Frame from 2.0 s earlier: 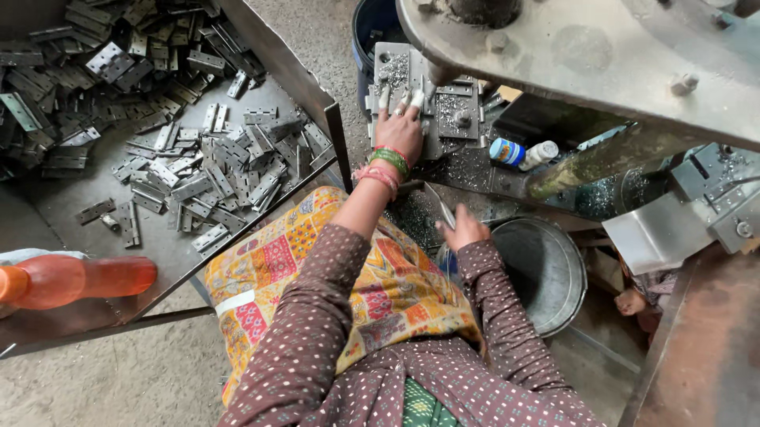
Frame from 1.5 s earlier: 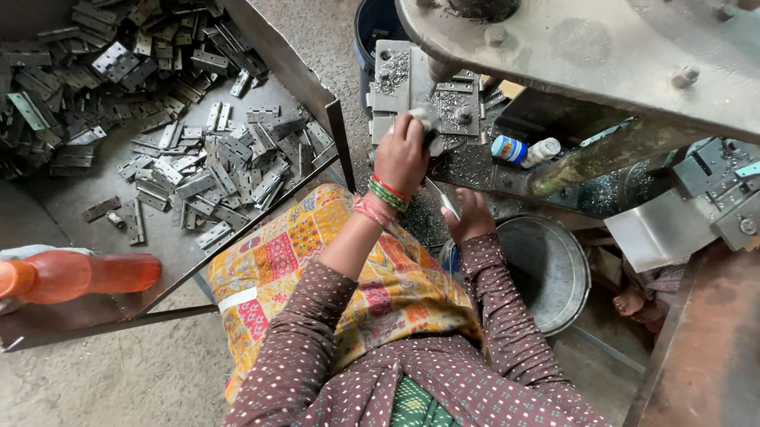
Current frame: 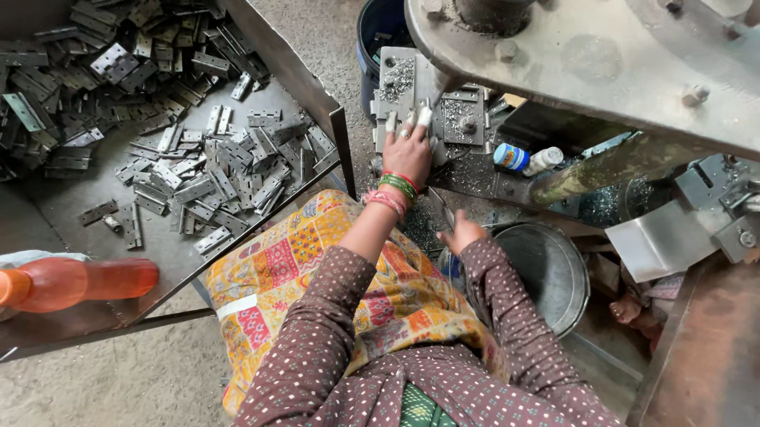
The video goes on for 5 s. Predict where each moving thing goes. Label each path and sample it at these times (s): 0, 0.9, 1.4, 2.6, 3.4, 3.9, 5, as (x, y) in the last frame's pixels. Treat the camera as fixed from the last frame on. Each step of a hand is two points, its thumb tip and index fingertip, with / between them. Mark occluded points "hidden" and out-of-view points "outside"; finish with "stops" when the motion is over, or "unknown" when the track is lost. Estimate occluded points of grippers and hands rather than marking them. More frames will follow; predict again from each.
metal press lever handle: (443, 210) (437, 220) (471, 198) (455, 204) (443, 206) (445, 206) (443, 212)
small steel hinge: hidden hidden hidden (314, 128) (423, 83) (424, 79) (425, 73)
left hand: (424, 145)/(424, 142) (424, 127)/(424, 128) (335, 150)/(319, 136) (319, 145)/(313, 124) (429, 151)/(426, 148) (429, 135)/(427, 129) (426, 138)/(426, 138)
right hand: (440, 236)/(460, 221) (435, 238)/(449, 230) (472, 224)/(490, 213) (457, 226)/(473, 212) (444, 229)/(461, 216) (445, 228)/(462, 216) (440, 232)/(457, 219)

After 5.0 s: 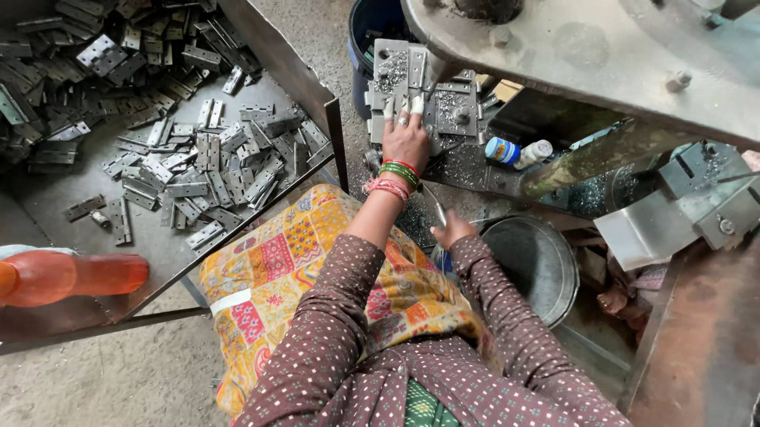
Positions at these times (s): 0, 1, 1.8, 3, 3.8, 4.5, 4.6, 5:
metal press lever handle: (435, 208) (431, 215) (431, 213) (438, 196) (434, 209) (437, 203) (436, 209) (448, 219)
left hand: (418, 134)/(418, 133) (420, 123)/(417, 122) (415, 113)/(415, 114) (416, 160)/(411, 152) (418, 134)/(417, 133) (416, 127)/(415, 128) (417, 120)/(417, 117) (423, 134)/(422, 131)
right hand: (433, 228)/(449, 215) (429, 231)/(444, 219) (426, 234)/(444, 214) (444, 205)/(455, 191) (432, 233)/(451, 216) stops

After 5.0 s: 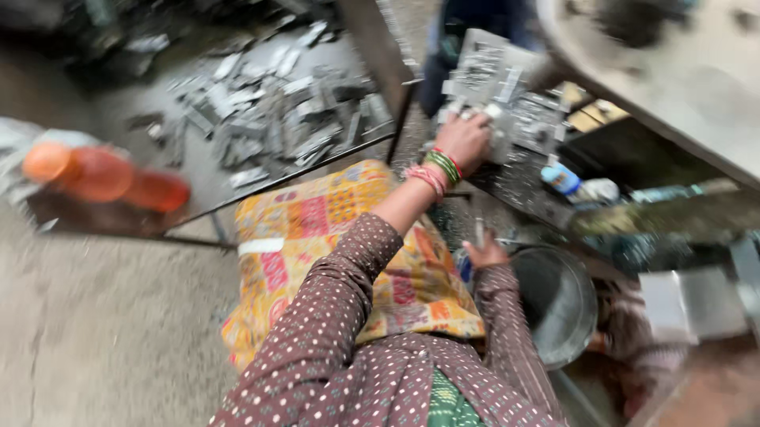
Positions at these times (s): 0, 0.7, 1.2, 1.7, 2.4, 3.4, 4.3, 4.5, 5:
metal press lever handle: (479, 229) (506, 208) (496, 208) (482, 215) (478, 210) (474, 230) (475, 214) (477, 209) (467, 217)
small steel hinge: hidden (317, 130) (338, 128) (487, 125) (494, 86) (506, 78) (500, 75) stops
left hand: (484, 139)/(484, 135) (327, 153)/(323, 130) (337, 141)/(339, 129) (479, 168)/(483, 149) (477, 147)/(477, 141) (487, 140)/(488, 132) (485, 134)/(486, 129) stops
right hand: (464, 239)/(485, 232) (509, 224)/(524, 216) (495, 222)/(510, 215) (477, 222)/(491, 213) (470, 222)/(489, 211) (464, 237)/(482, 233) (464, 233)/(484, 228) (467, 229)/(489, 224) (460, 234)/(478, 228)

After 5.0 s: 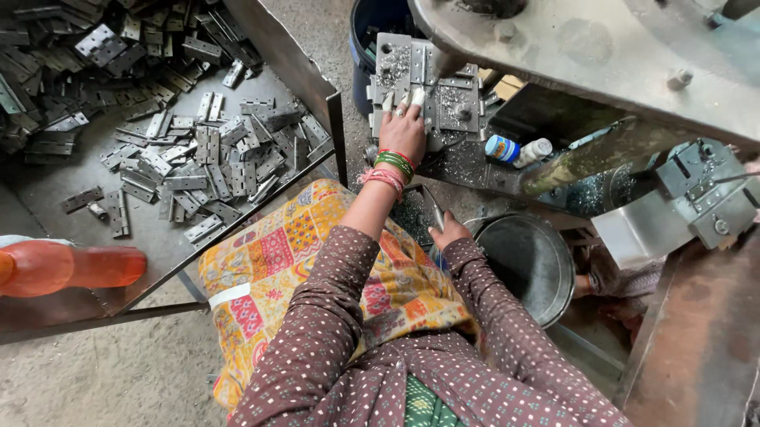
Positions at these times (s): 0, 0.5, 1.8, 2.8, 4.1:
right hand: (430, 226)/(446, 216) (431, 225)/(448, 219) (433, 226)/(449, 220) (442, 205)/(456, 189) (431, 227)/(446, 214)

